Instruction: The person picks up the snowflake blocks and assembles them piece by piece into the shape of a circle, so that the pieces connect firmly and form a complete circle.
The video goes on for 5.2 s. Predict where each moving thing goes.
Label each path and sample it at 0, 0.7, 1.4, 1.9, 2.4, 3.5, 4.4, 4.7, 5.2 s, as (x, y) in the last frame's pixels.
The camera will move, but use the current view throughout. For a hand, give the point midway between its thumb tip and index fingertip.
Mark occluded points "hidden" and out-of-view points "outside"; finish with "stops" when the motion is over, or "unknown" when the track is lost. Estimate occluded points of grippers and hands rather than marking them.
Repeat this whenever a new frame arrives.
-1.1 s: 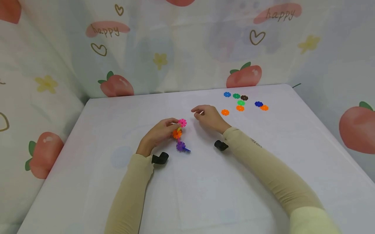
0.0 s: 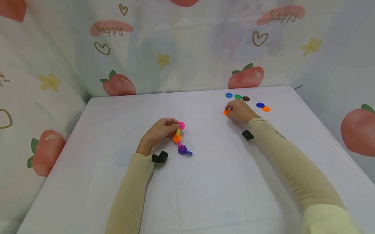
multicolored snowflake block chain: (177, 138) (178, 140) (178, 140) (179, 140) (179, 141) (176, 141) (178, 141) (179, 144) (178, 146)
orange snowflake block: (226, 113) (226, 112) (214, 118) (203, 122) (193, 123) (187, 127) (185, 126) (183, 127) (182, 127)
right hand: (233, 113) (234, 111) (223, 116) (212, 121) (201, 123) (194, 127) (194, 125) (205, 112) (235, 99)

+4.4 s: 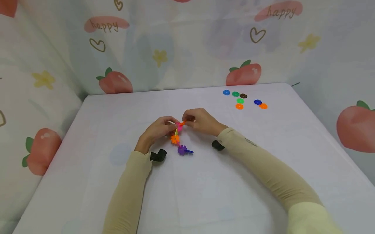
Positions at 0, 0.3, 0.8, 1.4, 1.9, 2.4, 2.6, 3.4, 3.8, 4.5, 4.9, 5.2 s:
dark blue snowflake block: (258, 102) (258, 102) (258, 102) (258, 102) (258, 102) (254, 103) (253, 104) (250, 104) (233, 108) (204, 118) (192, 120) (188, 121)
right hand: (192, 123) (202, 110) (232, 96) (260, 97) (267, 102) (262, 106) (261, 107) (257, 105) (241, 107) (211, 116) (199, 117) (195, 119)

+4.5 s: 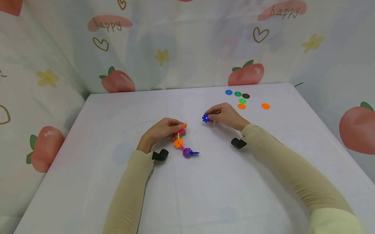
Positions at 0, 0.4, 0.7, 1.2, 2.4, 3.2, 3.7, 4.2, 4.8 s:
dark blue snowflake block: (206, 118) (194, 120) (190, 121) (188, 123) (188, 122) (187, 120) (187, 121) (186, 123) (184, 123)
right hand: (213, 116) (201, 117) (197, 118) (195, 121) (197, 118) (196, 119) (196, 120) (195, 122) (203, 113)

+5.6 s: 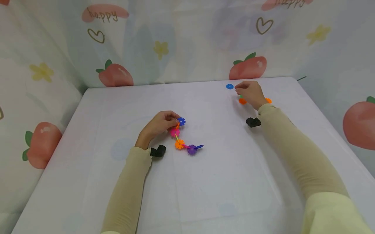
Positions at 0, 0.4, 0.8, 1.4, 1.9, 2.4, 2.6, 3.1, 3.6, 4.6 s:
light green snowflake block: (240, 96) (240, 96) (240, 96) (243, 96) (244, 95) (238, 96) (233, 98) (224, 102) (209, 107) (190, 120)
right hand: (242, 89) (249, 90) (251, 93) (251, 96) (253, 94) (245, 93) (241, 96) (231, 100) (217, 106) (198, 119)

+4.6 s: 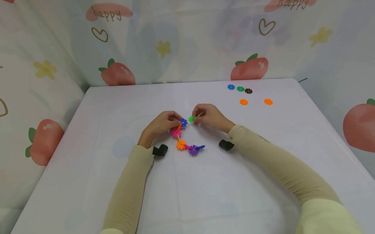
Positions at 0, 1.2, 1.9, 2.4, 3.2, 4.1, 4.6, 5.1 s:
multicolored snowflake block chain: (182, 145) (181, 146) (182, 146) (182, 148) (184, 151) (184, 153) stops
orange snowflake block: (179, 127) (178, 128) (179, 128) (178, 130) (177, 135) (174, 137) stops
dark blue snowflake block: (183, 123) (182, 124) (182, 124) (182, 127) (179, 129) (175, 132) stops
light green snowflake block: (192, 119) (187, 123) (186, 122) (187, 122) (183, 124) (180, 128) stops
left hand: (188, 122) (186, 123) (187, 123) (189, 123) (187, 125) (187, 128) stops
right hand: (200, 119) (194, 122) (193, 122) (196, 118) (224, 96) (250, 100) (251, 102) (244, 101)

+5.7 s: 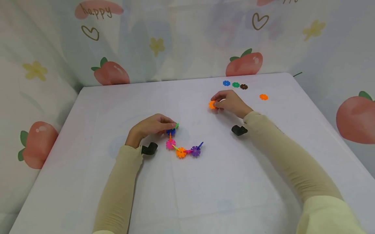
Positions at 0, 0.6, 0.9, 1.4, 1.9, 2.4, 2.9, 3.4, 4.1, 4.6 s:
orange snowflake block: (213, 105) (194, 115) (187, 119) (182, 121) (181, 122) (179, 123) stops
right hand: (219, 103) (200, 114) (194, 117) (190, 119) (188, 120) (187, 122) (188, 120) (199, 99) (218, 84) (229, 88)

